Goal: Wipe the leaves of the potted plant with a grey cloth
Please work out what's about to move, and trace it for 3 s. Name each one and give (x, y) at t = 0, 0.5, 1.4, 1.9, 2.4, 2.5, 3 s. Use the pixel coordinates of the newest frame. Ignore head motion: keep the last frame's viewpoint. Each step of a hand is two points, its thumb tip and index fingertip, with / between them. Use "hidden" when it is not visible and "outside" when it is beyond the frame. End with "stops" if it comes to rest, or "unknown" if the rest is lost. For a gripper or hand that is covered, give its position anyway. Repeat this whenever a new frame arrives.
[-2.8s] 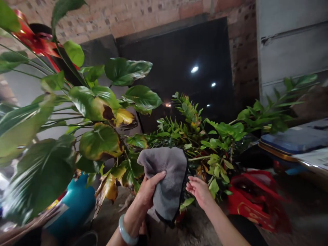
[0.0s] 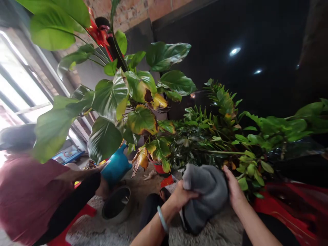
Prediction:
grey cloth: (204, 193) (176, 188) (178, 161) (179, 146) (189, 139) (191, 138) (204, 139)
left hand: (198, 189)/(196, 178) (177, 185)/(174, 178) unknown

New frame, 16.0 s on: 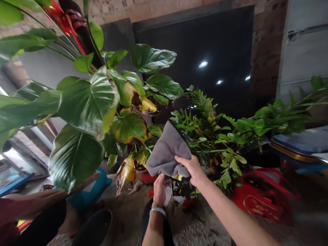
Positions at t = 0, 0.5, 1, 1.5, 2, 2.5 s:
grey cloth: (168, 152) (163, 164) (179, 165) (197, 153) (212, 153) (203, 169)
right hand: (175, 160)/(176, 156) (171, 167)/(172, 163) (185, 168)/(186, 165) (202, 157)/(204, 154) (216, 156)/(217, 152) (207, 165)/(208, 161)

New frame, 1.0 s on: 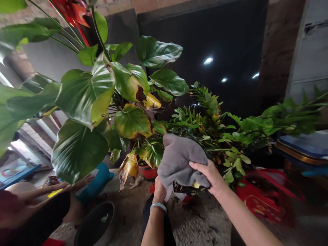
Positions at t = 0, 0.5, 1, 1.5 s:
grey cloth: (182, 162) (200, 151) (216, 152) (206, 167)
right hand: (188, 165)/(189, 162) (206, 155)/(207, 152) (221, 154)/(221, 151) (211, 163)/(212, 159)

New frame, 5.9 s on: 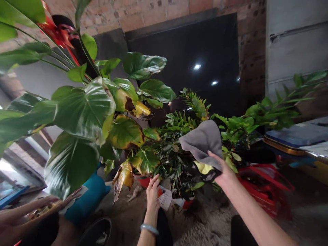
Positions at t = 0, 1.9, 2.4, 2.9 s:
grey cloth: (204, 147) (176, 205) (180, 210) (182, 210)
left hand: (159, 179)/(157, 176) (154, 175)/(164, 176) stops
right hand: (206, 153)/(206, 151) (175, 198)/(175, 193) (181, 202)/(181, 197) (183, 201)/(183, 197)

